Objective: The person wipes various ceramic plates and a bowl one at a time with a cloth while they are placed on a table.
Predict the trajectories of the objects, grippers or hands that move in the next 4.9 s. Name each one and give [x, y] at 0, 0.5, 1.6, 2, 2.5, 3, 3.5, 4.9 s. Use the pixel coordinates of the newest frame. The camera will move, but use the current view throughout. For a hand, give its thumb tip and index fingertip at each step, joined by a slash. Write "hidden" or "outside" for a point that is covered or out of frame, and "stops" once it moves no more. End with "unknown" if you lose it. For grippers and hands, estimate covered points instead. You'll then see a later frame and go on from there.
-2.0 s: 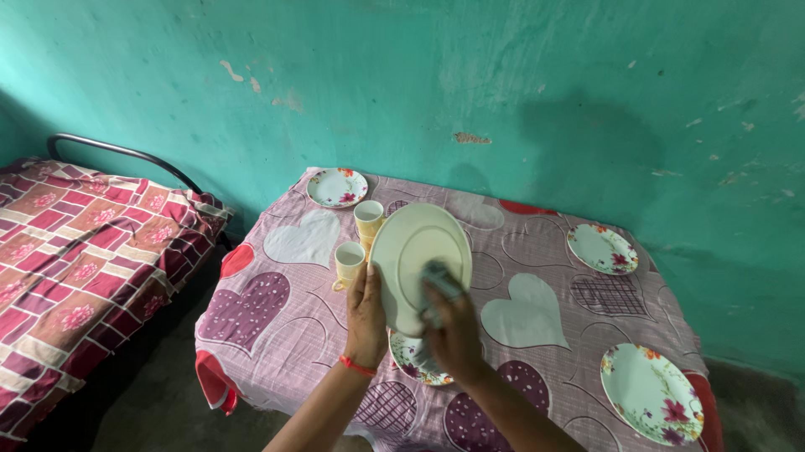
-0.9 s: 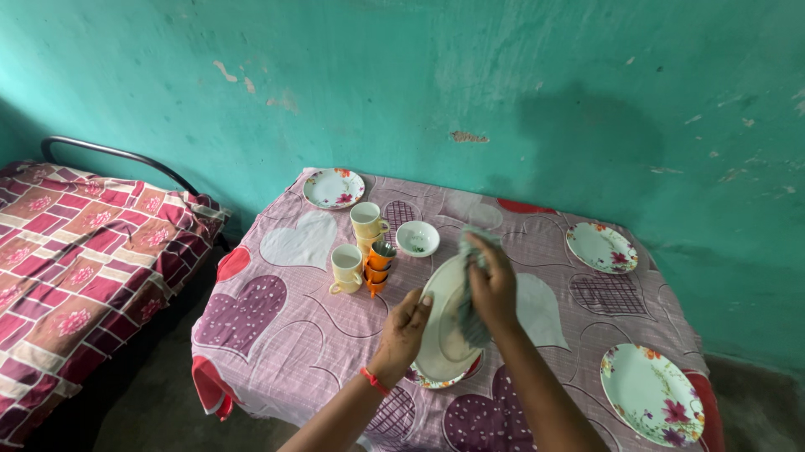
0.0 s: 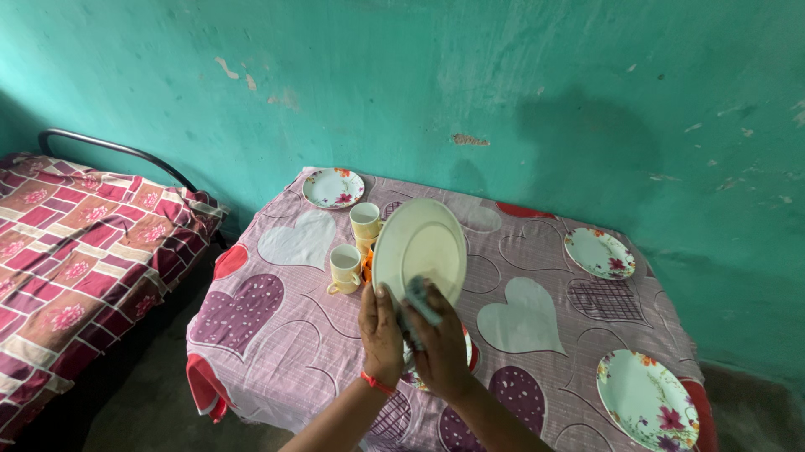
white floral ceramic plate: [420, 264] [448, 294] [457, 305] [447, 327] [426, 299] [431, 301] [433, 304] [439, 327]
grey-green wiping cloth: [420, 305] [490, 281] [527, 316] [502, 307] [419, 335] [456, 271] [470, 279] [473, 279]
left hand: [379, 285]/[391, 280] [410, 297]/[413, 305] [429, 332]/[425, 315] [422, 314]/[432, 307] [381, 294]/[405, 290] [396, 286]/[421, 288] [398, 289]/[416, 287] [420, 302]/[428, 316]
right hand: [414, 334]/[408, 298] [481, 284]/[485, 251] [521, 286]/[520, 261] [493, 282]/[496, 251] [418, 357]/[408, 326] [447, 296]/[443, 263] [464, 296]/[461, 260] [465, 274]/[465, 245]

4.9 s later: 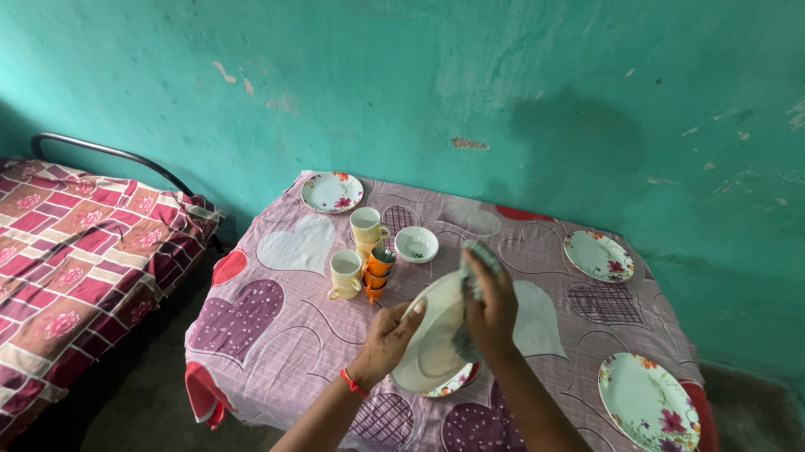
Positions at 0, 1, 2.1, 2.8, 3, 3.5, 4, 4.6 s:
white floral ceramic plate: [440, 330] [448, 317] [426, 287] [431, 287] [441, 295] [426, 290] [432, 301] [425, 290]
grey-green wiping cloth: [474, 282] [488, 276] [446, 298] [480, 273] [441, 277] [437, 288] [452, 285] [433, 277]
left hand: [422, 305]/[429, 319] [430, 320]/[441, 314] [383, 288]/[409, 283] [383, 283]/[413, 280] [396, 288]/[421, 286] [380, 286]/[405, 277] [393, 289]/[415, 286] [384, 280]/[408, 276]
right hand: [466, 277]/[466, 249] [485, 257]/[491, 238] [439, 308]/[439, 275] [474, 277]/[483, 242] [440, 304]/[430, 264] [442, 315]/[431, 279] [461, 303]/[448, 262] [440, 299]/[424, 267]

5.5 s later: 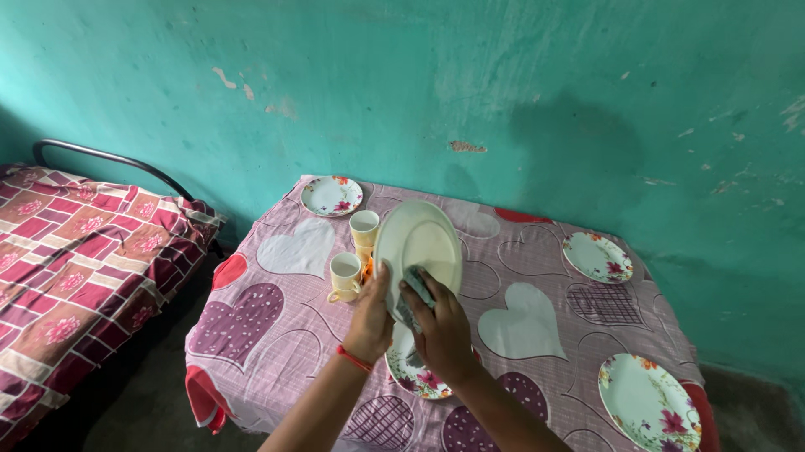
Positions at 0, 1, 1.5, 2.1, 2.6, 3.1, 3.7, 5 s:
white floral ceramic plate: [419, 264] [426, 279] [430, 297] [418, 288] [417, 287] [423, 293] [422, 282] [432, 310]
grey-green wiping cloth: [415, 298] [431, 302] [435, 282] [428, 288] [441, 280] [447, 278] [450, 273] [468, 283]
left hand: [380, 267]/[401, 260] [366, 265]/[395, 260] [370, 270]/[402, 266] [356, 273]/[387, 268] [356, 272]/[386, 265] [366, 276]/[398, 272] [375, 272]/[397, 274] [386, 286]/[407, 298]
right hand: [419, 321]/[404, 283] [418, 326]/[400, 302] [425, 303]/[409, 272] [426, 318]/[413, 285] [442, 304]/[429, 267] [446, 293]/[436, 255] [445, 285]/[440, 251] [461, 272]/[465, 242]

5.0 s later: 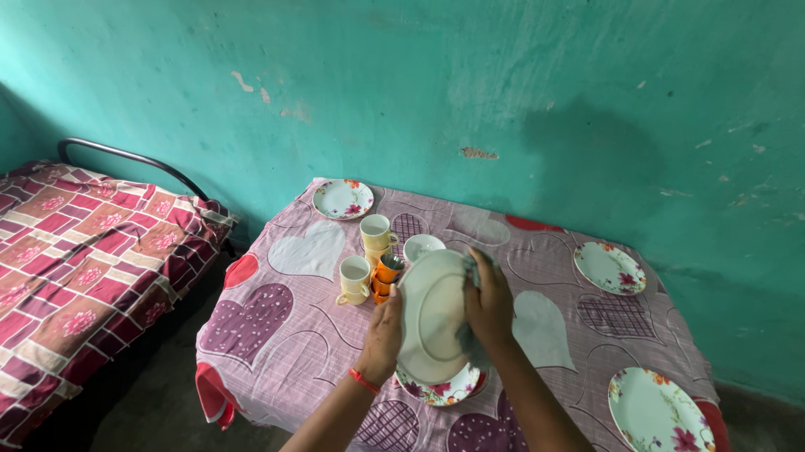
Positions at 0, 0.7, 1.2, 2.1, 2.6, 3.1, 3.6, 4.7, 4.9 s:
white floral ceramic plate: [436, 315] [413, 294] [426, 297] [424, 291] [419, 285] [426, 256] [439, 295] [443, 280] [436, 270]
grey-green wiping cloth: [473, 289] [444, 312] [431, 317] [454, 279] [454, 295] [448, 305] [433, 275] [440, 261] [467, 278]
left hand: [391, 290]/[412, 302] [361, 286]/[390, 286] [371, 290]/[386, 282] [375, 276]/[392, 281] [370, 273]/[391, 269] [384, 252]/[410, 250] [410, 264]/[423, 275] [407, 257]/[428, 265] [393, 252]/[413, 248]
right hand: [466, 277]/[470, 247] [436, 325]/[431, 298] [406, 328]/[389, 297] [447, 295]/[446, 263] [454, 287]/[454, 248] [455, 291]/[451, 255] [434, 284]/[425, 251] [439, 261]/[430, 232] [466, 268]/[464, 234]

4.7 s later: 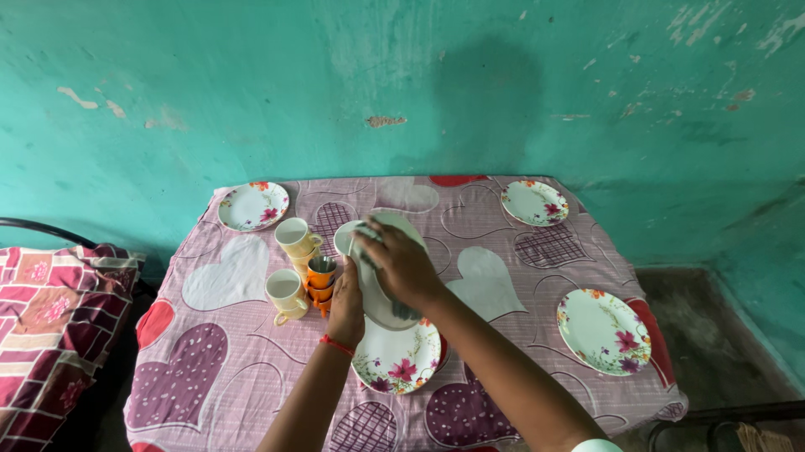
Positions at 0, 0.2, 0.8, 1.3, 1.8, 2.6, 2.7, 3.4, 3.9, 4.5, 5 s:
white floral ceramic plate: [389, 271] [378, 265] [376, 281] [397, 287] [389, 291] [390, 299] [392, 300] [394, 288] [360, 263] [382, 274] [383, 277]
grey-green wiping cloth: [380, 257] [412, 265] [411, 282] [393, 250] [371, 262] [362, 266] [364, 266] [373, 248] [407, 272] [379, 259] [432, 239]
left hand: [345, 259]/[370, 259] [328, 260]/[348, 247] [322, 275]/[348, 265] [345, 277]/[374, 276] [348, 277]/[367, 281] [350, 284]/[369, 282] [353, 283]/[371, 290] [350, 274]/[362, 280] [305, 277]/[327, 269] [336, 276]/[347, 276] [322, 275]/[346, 265]
right hand: [379, 257]/[360, 230] [409, 255]/[397, 221] [407, 269]/[406, 228] [396, 244]/[390, 222] [363, 264]/[356, 234] [363, 266]/[350, 239] [371, 261]/[358, 234] [381, 248]/[364, 220] [408, 260]/[413, 236] [378, 268]/[369, 234] [430, 227]/[431, 206]

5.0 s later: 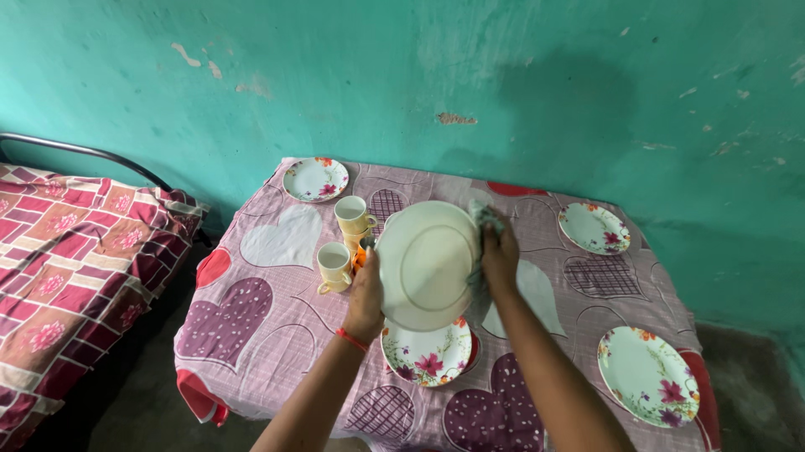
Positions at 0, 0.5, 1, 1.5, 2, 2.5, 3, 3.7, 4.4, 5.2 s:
white floral ceramic plate: [426, 266] [398, 286] [403, 263] [422, 292] [420, 274] [414, 275] [433, 276] [423, 288] [421, 289] [404, 279]
grey-green wiping cloth: [483, 239] [453, 304] [465, 290] [435, 254] [453, 276] [403, 315] [501, 276] [477, 280] [473, 271] [420, 270]
left hand: [370, 252]/[393, 248] [361, 253]/[384, 261] [356, 253]/[353, 232] [389, 269]/[394, 250] [368, 257]/[389, 252] [358, 248]/[372, 241] [403, 272]/[406, 268] [400, 296]/[395, 270] [403, 279]/[412, 268] [373, 280]/[391, 271]
right hand: [483, 227]/[488, 206] [452, 326]/[448, 305] [466, 297]/[454, 293] [429, 262]/[438, 228] [457, 294]/[446, 262] [396, 355]/[397, 314] [469, 264]/[477, 238] [469, 230]/[469, 226] [462, 240]/[464, 237] [416, 294]/[422, 271]

